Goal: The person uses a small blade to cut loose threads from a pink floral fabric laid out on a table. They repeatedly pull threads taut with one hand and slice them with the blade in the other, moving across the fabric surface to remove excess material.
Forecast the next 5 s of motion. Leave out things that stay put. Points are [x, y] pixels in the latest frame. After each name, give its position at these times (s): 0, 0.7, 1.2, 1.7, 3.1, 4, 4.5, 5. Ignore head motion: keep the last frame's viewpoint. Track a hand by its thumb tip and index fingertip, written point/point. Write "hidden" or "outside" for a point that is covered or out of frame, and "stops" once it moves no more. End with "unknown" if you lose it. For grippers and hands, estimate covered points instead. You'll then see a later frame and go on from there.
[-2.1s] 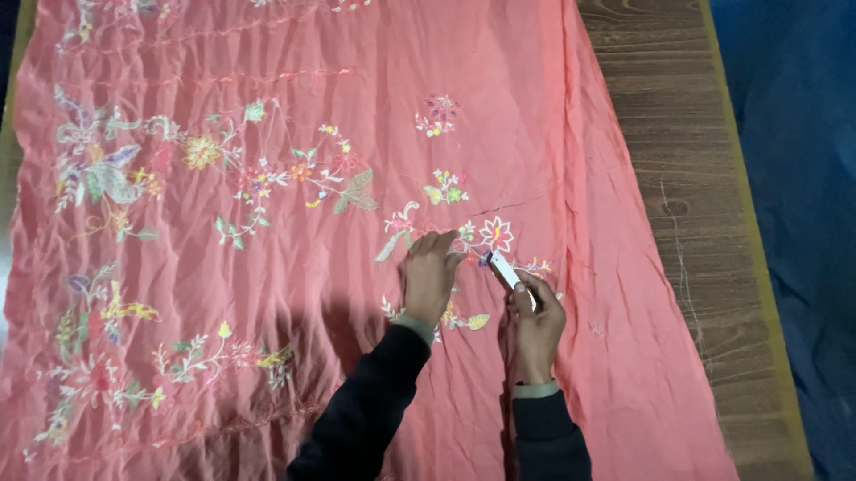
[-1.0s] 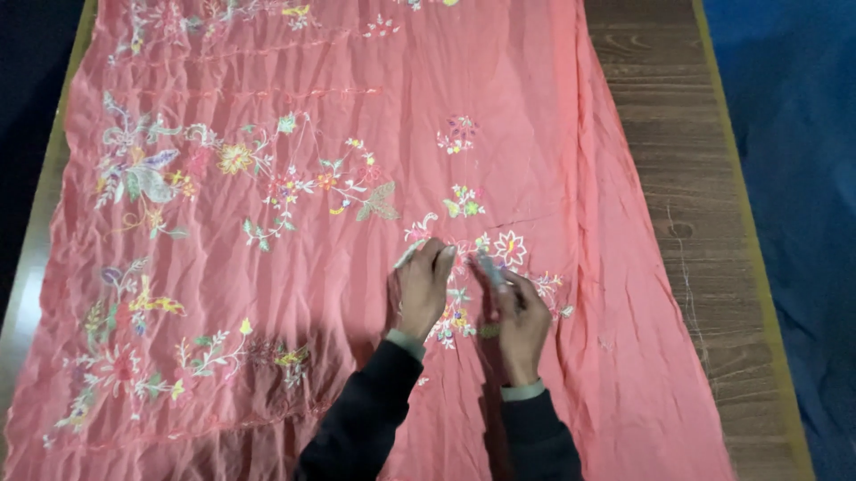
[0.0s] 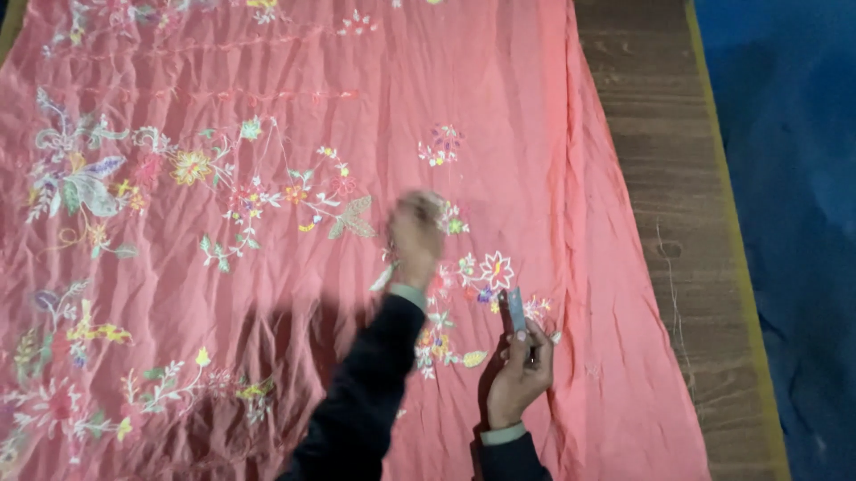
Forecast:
small metal blade: [516, 313] [480, 283] [498, 265] [503, 255] [482, 226] [301, 333] [332, 329] [293, 340]
small tangle of thread scraps: [432, 222] [382, 218] [302, 175] [447, 182] [367, 205] outside outside outside
left hand: [415, 195]/[425, 197] [374, 217]/[380, 215] [298, 167]/[311, 172] [444, 178]/[446, 185] [352, 219]/[362, 210] outside outside [52, 177]/[57, 169]
right hand: [524, 332]/[528, 323] [491, 301]/[494, 288] [504, 286]/[507, 278] [512, 272]/[513, 263] [502, 236]/[495, 222] [318, 355]/[313, 343] [332, 355]/[345, 338] [295, 363]/[307, 356]

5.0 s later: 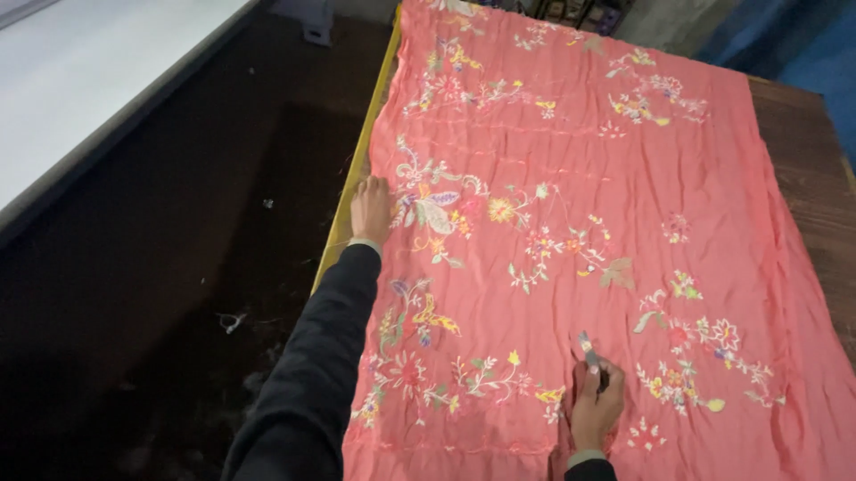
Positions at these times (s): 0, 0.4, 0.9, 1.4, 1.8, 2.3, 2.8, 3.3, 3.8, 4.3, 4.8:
small metal blade: [588, 351] [593, 354] [595, 355] [588, 351] [585, 348] [653, 316] [651, 329] [657, 280] [583, 194] [555, 181] [556, 180]
pink floral embroidered fabric: [582, 254] [582, 254] [582, 254] [582, 254] [582, 254] [557, 265] [563, 226] [585, 197] stops
long white thread: [263, 242] [262, 217] [281, 270] [350, 169] [272, 270] hidden hidden hidden hidden hidden hidden
left hand: [378, 193]/[383, 188] [159, 274]/[146, 268] [189, 320]/[196, 337] [365, 165]/[336, 182] [258, 256]/[248, 260] [411, 279]/[396, 251] [406, 287]/[387, 256] [438, 237]/[444, 250] [521, 208]/[520, 206] [532, 200]/[529, 197] [542, 194]/[544, 192]
right hand: [596, 369]/[600, 366] [600, 372]/[602, 366] [600, 370]/[602, 368] [596, 368]/[598, 365] [593, 365]/[591, 359] [661, 328]/[660, 325] [659, 344]/[659, 345] [664, 294]/[661, 294] [591, 206]/[589, 207] [563, 193]/[563, 191] [558, 192]/[562, 191]

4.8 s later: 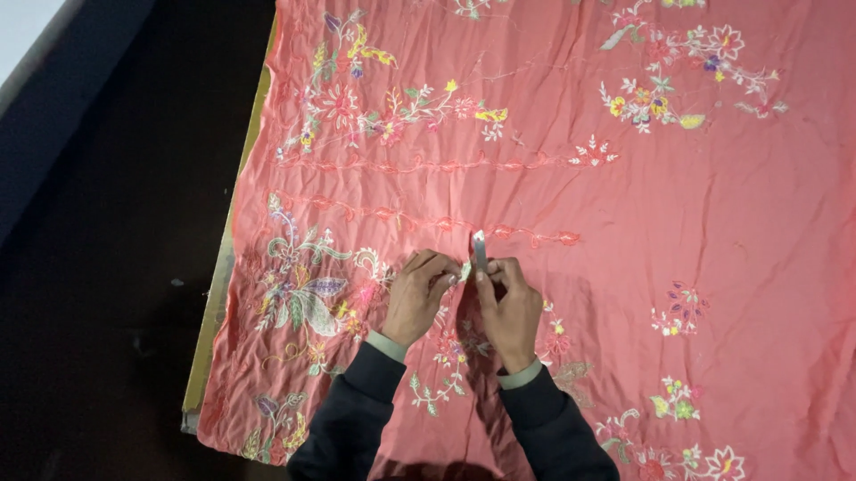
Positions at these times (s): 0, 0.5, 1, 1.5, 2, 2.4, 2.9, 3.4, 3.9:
small metal blade: [480, 254] [491, 261] [434, 271] [469, 272] [439, 265] [426, 283] [407, 309] [541, 325] [487, 323]
wad of white threads: [449, 274] [427, 267] [405, 269] [403, 281] [400, 293] [398, 303] [389, 313] hidden hidden
left hand: [456, 277]/[459, 275] [429, 265]/[435, 266] [400, 262]/[404, 265] [435, 273]/[424, 263] [427, 278]/[419, 279] [398, 294]/[401, 297] [388, 310]/[385, 309] [423, 317]/[423, 299] [422, 340]/[430, 323]
right hand: [481, 274]/[489, 270] [493, 282]/[500, 278] [445, 284]/[445, 275] [477, 289]/[476, 280] [449, 280]/[447, 269] [438, 297]/[435, 284] [413, 314]/[403, 300] [555, 344]/[550, 327] [507, 334]/[500, 322]

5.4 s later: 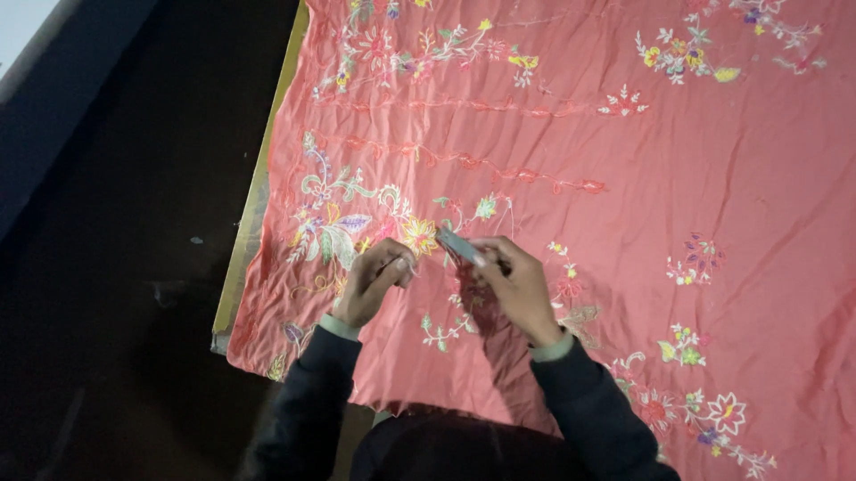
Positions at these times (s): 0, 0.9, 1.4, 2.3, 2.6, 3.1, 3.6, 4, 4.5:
small metal blade: [459, 246] [421, 237] [427, 251] [457, 260] [456, 262] [409, 230] [406, 230] [379, 214] [423, 245]
wad of white threads: [405, 265] [372, 253] [348, 230] [381, 231] [389, 231] [379, 233] [339, 210] [330, 210] hidden
left hand: [407, 259]/[417, 267] [371, 251]/[381, 251] [346, 226]/[358, 229] [403, 231]/[408, 216] [393, 229]/[391, 229] [379, 232]/[390, 234] [346, 204]/[354, 203] [333, 205]/[337, 203] [368, 222]/[370, 217]
right hand: [480, 263]/[470, 243] [428, 258]/[425, 236] [430, 274]/[429, 250] [454, 280]/[460, 260] [456, 283]/[462, 265] [411, 249]/[413, 231] [405, 255]/[410, 232] [382, 234]/[380, 215] [426, 264]/[428, 249]

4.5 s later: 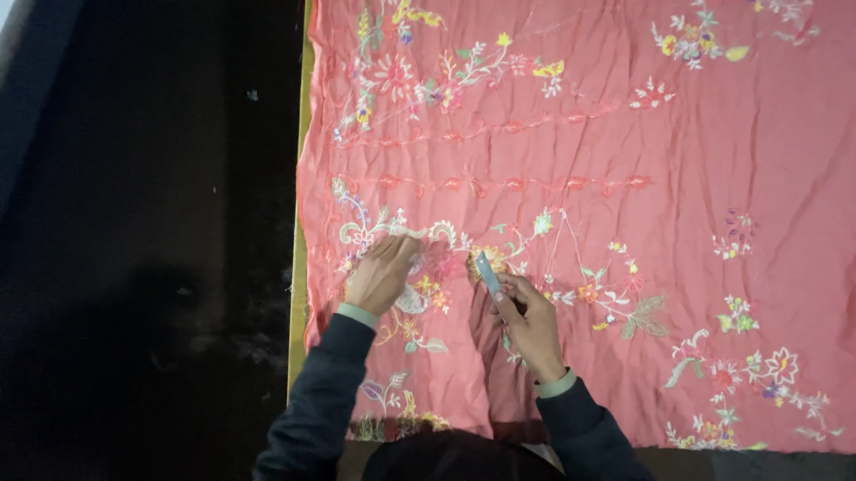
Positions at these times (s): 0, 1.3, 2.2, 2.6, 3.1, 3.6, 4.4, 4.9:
small metal blade: [488, 275] [437, 264] [393, 237] [375, 282] [480, 278] [437, 262] [429, 229] [413, 222]
wad of white threads: hidden [408, 246] [366, 233] [322, 257] hidden hidden [391, 235] [370, 231]
left hand: [414, 257]/[415, 251] [416, 248]/[423, 242] [365, 232]/[373, 231] [321, 251]/[328, 248] [241, 242]/[235, 239] [402, 240]/[395, 236] [402, 242]/[399, 226] [374, 234]/[374, 233]
right hand: [498, 294]/[494, 278] [439, 283]/[438, 269] [404, 255]/[403, 241] [389, 300]/[389, 289] [488, 295]/[483, 285] [446, 276]/[442, 273] [441, 241]/[441, 246] [422, 236]/[426, 237]

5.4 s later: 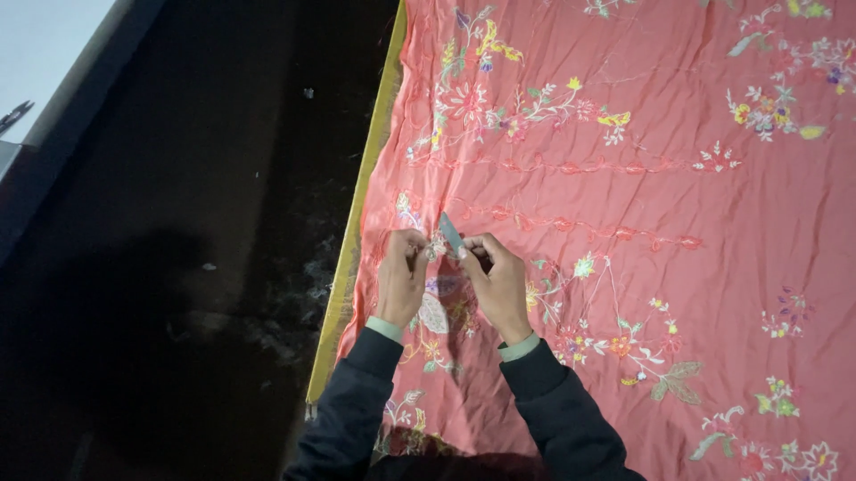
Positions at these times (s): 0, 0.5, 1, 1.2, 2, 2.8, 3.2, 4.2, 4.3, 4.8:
small metal blade: [452, 235] [446, 239] [433, 238] [438, 236] [408, 254] [477, 279] [488, 275] [475, 235] stops
wad of white threads: [425, 250] [416, 245] [419, 257] [420, 256] [394, 264] [394, 289] [190, 224] hidden hidden hidden
left hand: [426, 249]/[423, 240] [419, 244]/[412, 232] [424, 250]/[415, 260] [425, 250]/[410, 263] [403, 258]/[373, 278] [396, 289]/[396, 287] [339, 259]/[352, 246] [438, 256]/[432, 256] [438, 260]/[431, 257] [434, 250]/[430, 236]
right hand: [463, 250]/[462, 250] [455, 254]/[455, 248] [447, 251]/[441, 240] [452, 248]/[446, 235] [420, 262]/[414, 251] [491, 291]/[485, 280] [498, 289]/[495, 280] [481, 246]/[481, 243] [483, 247]/[484, 244] [486, 251]/[486, 249]

